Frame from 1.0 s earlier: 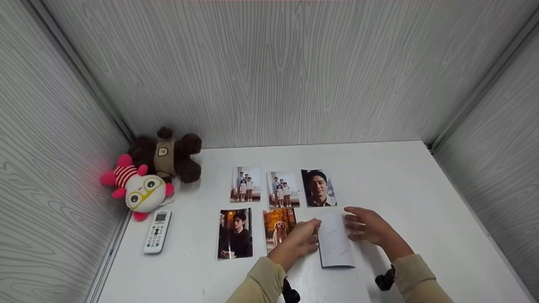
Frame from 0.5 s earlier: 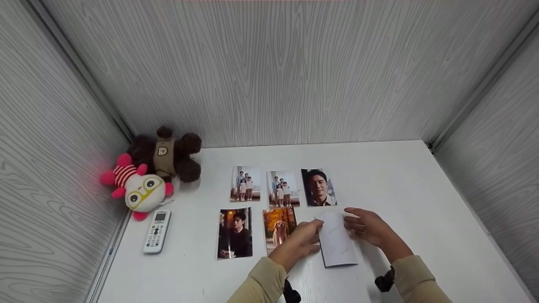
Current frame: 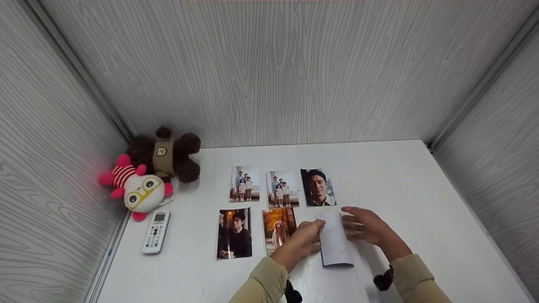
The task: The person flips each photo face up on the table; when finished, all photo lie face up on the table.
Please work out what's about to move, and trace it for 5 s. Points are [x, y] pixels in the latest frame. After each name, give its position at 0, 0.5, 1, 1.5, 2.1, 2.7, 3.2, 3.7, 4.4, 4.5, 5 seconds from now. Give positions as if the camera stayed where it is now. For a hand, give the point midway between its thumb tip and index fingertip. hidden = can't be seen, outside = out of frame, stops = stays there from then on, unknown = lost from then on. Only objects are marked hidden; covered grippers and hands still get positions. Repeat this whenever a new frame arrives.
close-up portrait photo of a man: [335, 239] [335, 222] [319, 202] [314, 190] [306, 179] [304, 170] stops
left hand: [321, 223] [315, 211] [297, 198] [293, 188] [289, 177] [288, 171] [293, 171] [283, 166] [282, 166] [285, 166] [292, 168]
right hand: [341, 205] [338, 196] [328, 189] [324, 188] [321, 185] [312, 167] [311, 165] [325, 163] [323, 168] [324, 169] [320, 171]

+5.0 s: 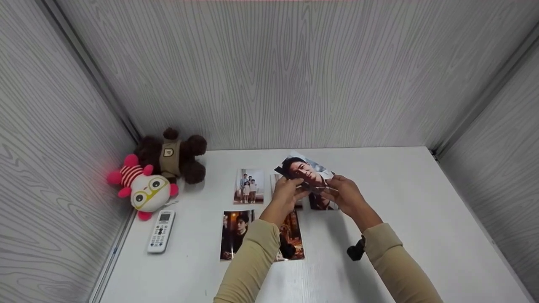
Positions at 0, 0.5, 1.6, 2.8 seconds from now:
close-up portrait photo of a man: [305, 173] [303, 172] [320, 192] [338, 237]
left hand: [296, 172] [293, 169] [301, 179] [314, 210]
right hand: [324, 175] [325, 171] [327, 179] [343, 212]

